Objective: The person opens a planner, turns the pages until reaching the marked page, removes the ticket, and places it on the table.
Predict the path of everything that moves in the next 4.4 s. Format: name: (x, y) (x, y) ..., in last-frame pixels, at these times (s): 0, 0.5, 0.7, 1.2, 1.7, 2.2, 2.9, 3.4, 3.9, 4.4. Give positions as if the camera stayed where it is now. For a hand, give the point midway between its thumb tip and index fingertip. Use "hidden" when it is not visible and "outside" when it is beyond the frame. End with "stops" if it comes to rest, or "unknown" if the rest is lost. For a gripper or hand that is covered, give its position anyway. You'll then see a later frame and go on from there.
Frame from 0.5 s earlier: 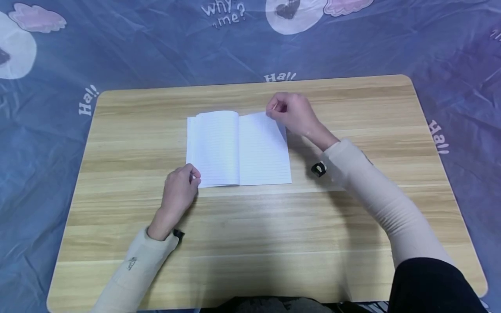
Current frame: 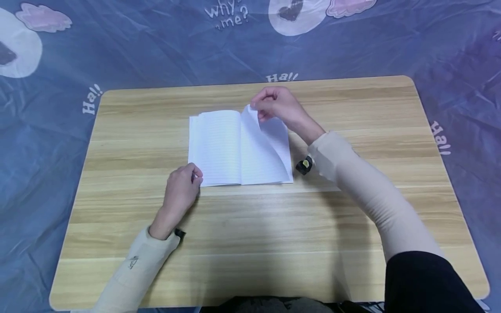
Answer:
left hand: (202, 178) (216, 168) (241, 173) (258, 177) (244, 175) (203, 178) (205, 185) stops
right hand: (256, 103) (255, 96) (255, 95) (257, 95) (262, 97) (284, 111) (285, 117) (285, 115) (272, 112) (259, 108)

